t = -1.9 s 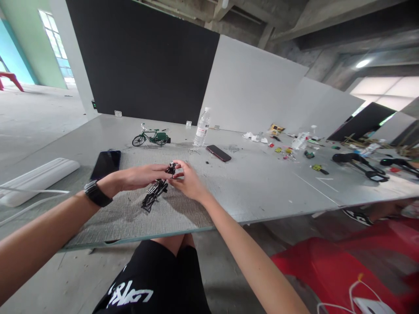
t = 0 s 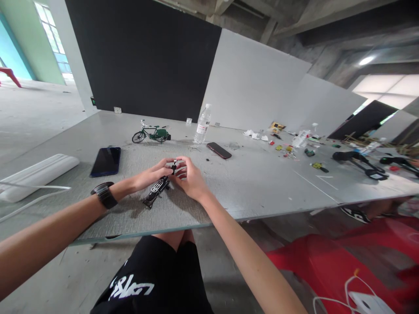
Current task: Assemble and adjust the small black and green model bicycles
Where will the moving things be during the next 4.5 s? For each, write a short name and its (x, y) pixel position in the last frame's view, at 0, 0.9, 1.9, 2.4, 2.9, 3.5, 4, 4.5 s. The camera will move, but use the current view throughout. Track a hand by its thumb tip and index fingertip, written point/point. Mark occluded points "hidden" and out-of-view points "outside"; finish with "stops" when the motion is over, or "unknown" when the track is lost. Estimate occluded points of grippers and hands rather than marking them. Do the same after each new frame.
small screwdriver: hidden hidden hidden hidden hidden (190, 161) (191, 161) (178, 158)
right hand: (170, 176)/(175, 161) (174, 175)/(178, 161) (175, 165)/(169, 158) (174, 164)/(169, 160) (182, 159)/(177, 152) (187, 159)/(190, 158) (190, 162)/(193, 164) (179, 158)/(176, 159)

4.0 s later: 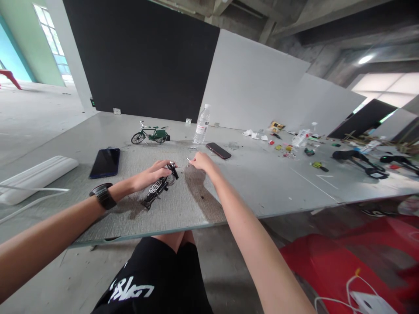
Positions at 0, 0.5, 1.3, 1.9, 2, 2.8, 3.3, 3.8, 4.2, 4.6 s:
black model bicycle: (158, 185) (158, 185) (158, 185) (157, 186) (157, 186) (155, 187) (148, 192) (153, 185) stops
small screwdriver: (191, 161) (178, 158) (175, 160) (193, 156) (192, 156) (190, 160) (176, 161) (171, 160) stops
right hand: (190, 162)/(192, 164) (178, 158)/(175, 160) (172, 164)/(171, 163) (188, 157)/(188, 159) (188, 158)/(188, 160) (184, 161)/(186, 163) (171, 162)/(172, 163) (167, 162)/(169, 163) (165, 162)/(160, 160) (164, 163)/(160, 163)

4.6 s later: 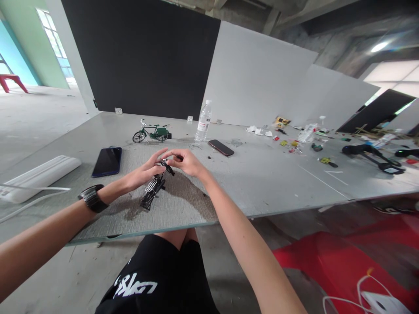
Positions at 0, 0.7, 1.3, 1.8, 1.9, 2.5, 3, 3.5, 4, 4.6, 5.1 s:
small screwdriver: (174, 158) (188, 151) (175, 160) (173, 160) (173, 160) (173, 160) (172, 161) (173, 161) (173, 161) (173, 161) (185, 155)
left hand: (166, 166)/(168, 150) (165, 166)/(174, 158) stops
right hand: (164, 161)/(161, 160) (185, 148)/(183, 152) (175, 160)/(171, 162) (174, 161)/(170, 164) (174, 161)/(170, 164) (173, 162)/(169, 165) (174, 163)/(169, 166) (172, 163)/(169, 165) (174, 162)/(169, 165) (173, 163)/(170, 167) (183, 153)/(176, 154)

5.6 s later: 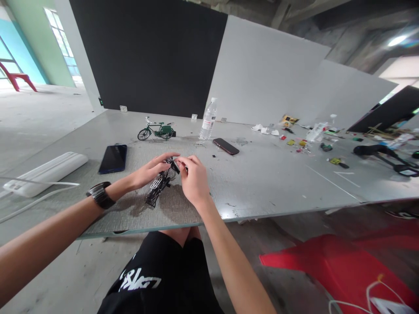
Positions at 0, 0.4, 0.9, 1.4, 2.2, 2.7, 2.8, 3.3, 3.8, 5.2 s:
small screwdriver: (183, 167) (184, 166) (183, 166) (184, 166) (185, 166) (185, 166) (186, 163) (184, 167) (183, 165) (181, 156)
left hand: (170, 164)/(179, 155) (170, 164)/(179, 155) (170, 164)/(179, 155) (171, 164)/(180, 156) (173, 164)/(183, 157) (173, 164)/(182, 156) (173, 164)/(182, 156) (174, 164)/(183, 156) (174, 164)/(182, 156) (166, 161)/(171, 143)
right hand: (181, 161)/(173, 160) (181, 161)/(173, 160) (181, 162)/(173, 160) (183, 165)/(176, 162) (185, 166)/(180, 162) (184, 166)/(182, 162) (186, 166)/(183, 162) (183, 166)/(182, 163) (182, 165)/(179, 167) (169, 168)/(168, 152)

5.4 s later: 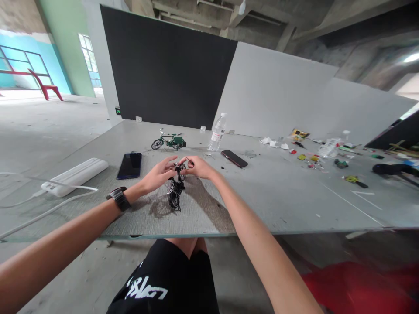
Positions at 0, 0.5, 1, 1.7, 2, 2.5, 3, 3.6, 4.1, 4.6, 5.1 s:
black model bicycle: (176, 185) (174, 165) (173, 156) (169, 156) (171, 157) (168, 155) (169, 157) (173, 161) (167, 161) stops
small screwdriver: (190, 163) (198, 147) (196, 152) (192, 159) (191, 159) (192, 159) (189, 161) (209, 157) (224, 154) hidden hidden
left hand: (177, 172)/(179, 156) (175, 164)/(176, 156) (167, 153)/(167, 153) (163, 153)/(164, 152) (164, 154)/(165, 152) (163, 152)/(164, 151) (164, 154)/(165, 153) (166, 158)/(167, 156) (162, 157)/(163, 155) stops
right hand: (178, 173)/(179, 165) (187, 147)/(189, 152) (190, 147)/(191, 154) (181, 158)/(188, 143) (179, 160)/(188, 147) (186, 160)/(192, 145) (182, 165)/(185, 150) (183, 164)/(187, 154) (220, 156)/(219, 158) (219, 166)/(222, 167) (210, 156)/(208, 154)

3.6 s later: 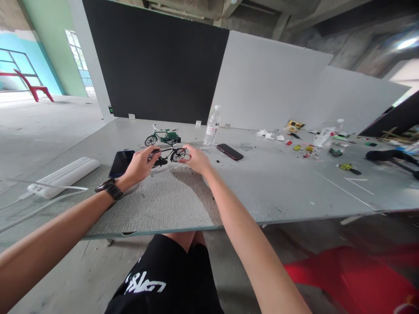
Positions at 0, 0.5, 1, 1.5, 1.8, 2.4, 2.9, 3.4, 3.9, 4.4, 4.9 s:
small screwdriver: (205, 151) (219, 147) hidden hidden hidden hidden hidden hidden hidden hidden hidden
small silver bicycle part: hidden hidden hidden hidden (202, 149) (197, 147) (200, 147) (198, 146) (197, 147) (194, 145) (192, 144)
left hand: (160, 154)/(161, 152) (156, 153)/(157, 151) (157, 154)/(155, 149) (159, 155)/(158, 150) (160, 155)/(156, 149) (158, 156)/(157, 152) (155, 151)/(153, 146) (158, 154)/(159, 149) (162, 158)/(164, 144) (163, 159)/(166, 143) (162, 157)/(164, 150)
right hand: (178, 159)/(182, 150) (215, 149)/(215, 152) (215, 160)/(218, 160) (206, 150)/(204, 148) (203, 150)/(202, 151) (196, 148)/(195, 148) (200, 148)/(199, 148) (199, 148)/(198, 147) (197, 148)/(196, 149) (195, 146)/(193, 147) (192, 145)/(190, 147)

